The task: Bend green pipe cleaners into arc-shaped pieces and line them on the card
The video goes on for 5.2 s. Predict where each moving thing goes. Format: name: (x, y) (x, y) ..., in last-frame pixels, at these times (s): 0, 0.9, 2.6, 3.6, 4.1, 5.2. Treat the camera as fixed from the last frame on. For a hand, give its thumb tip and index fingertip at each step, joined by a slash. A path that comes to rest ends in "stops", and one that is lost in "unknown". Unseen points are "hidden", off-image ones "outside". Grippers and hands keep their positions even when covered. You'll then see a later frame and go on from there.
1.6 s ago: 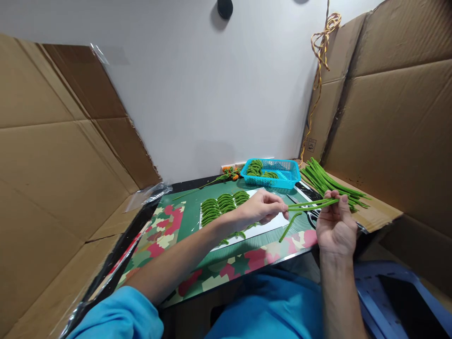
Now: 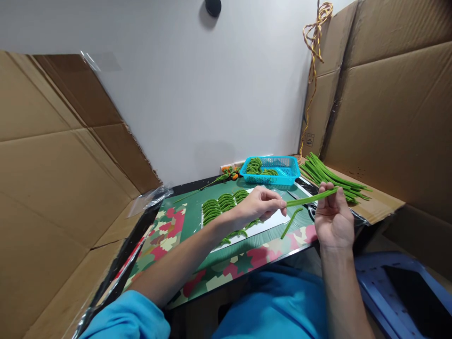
long green pipe cleaner strands: (311, 199) (309, 199) (301, 190) (316, 194) (316, 192) (303, 215)
left hand: (292, 206)/(285, 216) (290, 203)/(284, 213) (291, 191)/(284, 202) (289, 197)/(282, 209) (290, 198)/(284, 209) (281, 198)/(282, 189)
right hand: (340, 186)/(333, 188) (340, 185)/(334, 183) (307, 336)/outside (345, 186)/(339, 201) (344, 186)/(338, 188) (301, 191)/(297, 196)

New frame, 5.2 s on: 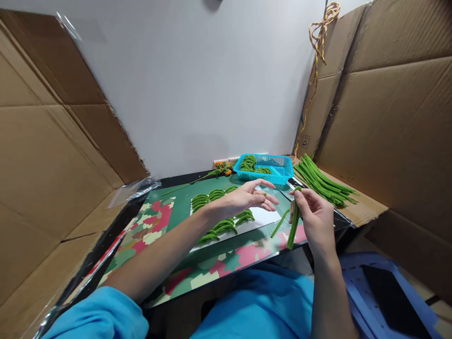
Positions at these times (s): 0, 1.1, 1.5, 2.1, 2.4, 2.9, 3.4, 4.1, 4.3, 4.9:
long green pipe cleaner strands: (295, 217) (279, 201) (280, 196) (277, 197) (276, 196) (279, 195) (280, 195) (279, 192) (278, 193) (275, 201)
left hand: (275, 198)/(275, 189) (283, 198)/(277, 207) (275, 184)/(268, 190) (283, 198)/(276, 200) (282, 196)/(277, 200) (281, 190)/(272, 195) (281, 192)/(275, 197) (284, 193)/(276, 194) (281, 195)/(275, 195) (283, 203)/(276, 203)
right hand: (294, 191)/(290, 197) (274, 203)/(280, 206) (282, 199)/(280, 201) (277, 201)/(276, 200) (277, 202)/(279, 202) (286, 201)/(280, 199) (285, 200)/(283, 199) (280, 200)/(273, 200) (281, 204)/(274, 199) (279, 208)/(275, 207)

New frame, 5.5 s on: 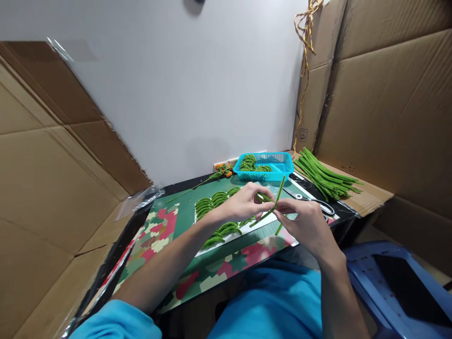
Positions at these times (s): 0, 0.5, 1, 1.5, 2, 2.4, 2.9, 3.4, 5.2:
long green pipe cleaner strands: (273, 205) (273, 196) (272, 198) (276, 195) (278, 193) (277, 194) (281, 200) (277, 194) (287, 196)
left hand: (281, 206)/(276, 208) (278, 197)/(274, 198) (277, 199)/(275, 200) (274, 197)/(277, 202) (278, 195)/(278, 198) (280, 197)/(278, 199) (273, 205)/(276, 214) (281, 195)/(278, 197) (273, 185)/(268, 191)
right hand: (276, 210)/(273, 213) (279, 200)/(275, 195) (279, 202)/(272, 197) (278, 198)/(272, 203) (281, 195)/(282, 200) (286, 201)/(276, 195) (276, 201)/(284, 216) (286, 201)/(277, 195) (288, 192)/(287, 206)

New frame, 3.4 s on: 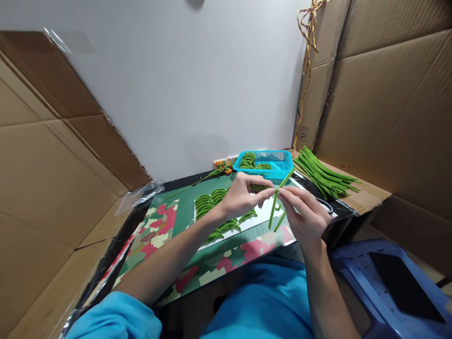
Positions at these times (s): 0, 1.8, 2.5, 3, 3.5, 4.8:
long green pipe cleaner strands: (276, 191) (286, 193) (284, 187) (281, 187) (281, 194) (279, 186)
left hand: (280, 192)/(276, 194) (272, 181)/(267, 188) (271, 178)/(269, 184) (275, 182)/(267, 192) (284, 190)/(278, 194) (284, 188)/(275, 194)
right hand: (285, 197)/(276, 191) (287, 189)/(286, 203) (286, 187)/(284, 192) (281, 189)/(280, 192) (266, 200)/(267, 203) (284, 187)/(286, 184)

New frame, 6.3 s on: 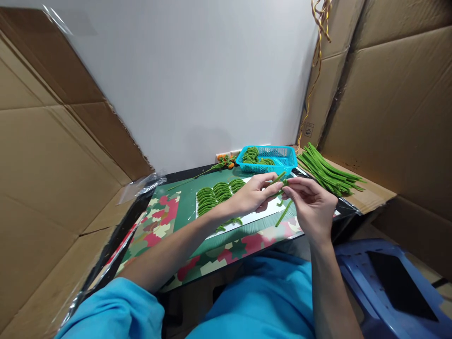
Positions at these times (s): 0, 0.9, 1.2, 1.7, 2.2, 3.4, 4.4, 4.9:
left hand: (292, 184)/(275, 190) (289, 186)/(277, 191) (290, 194)/(278, 195) (294, 191)/(280, 198) (289, 188)/(277, 193) (291, 196)/(280, 200) (284, 184)/(278, 189) (288, 184)/(280, 186)
right hand: (284, 187)/(288, 182) (286, 192)/(280, 190) (286, 195)/(281, 197) (289, 195)/(281, 197) (286, 192)/(281, 190) (291, 189)/(284, 187) (282, 192)/(279, 195) (284, 190)/(282, 196)

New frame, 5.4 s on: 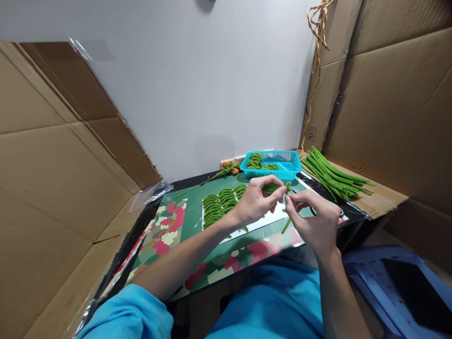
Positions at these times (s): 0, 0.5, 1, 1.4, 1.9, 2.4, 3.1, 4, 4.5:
long green pipe cleaner strands: (278, 188) (272, 189) (275, 191) (276, 192) (277, 193) (276, 196) (281, 196) (292, 194) (281, 193)
left hand: (295, 191)/(285, 192) (293, 194)/(283, 194) (294, 195)/(285, 200) (299, 201)/(287, 205) (295, 197)/(285, 202) (295, 205)/(287, 207) (303, 199)/(291, 204) (302, 195)/(288, 204) (304, 193)/(292, 197)
right hand: (287, 198)/(286, 205) (287, 201)/(282, 187) (290, 199)/(284, 199) (293, 198)/(295, 217) (292, 194)/(294, 214) (293, 201)/(294, 216) (302, 198)/(296, 201) (299, 197)/(292, 197) (297, 195)/(293, 200)

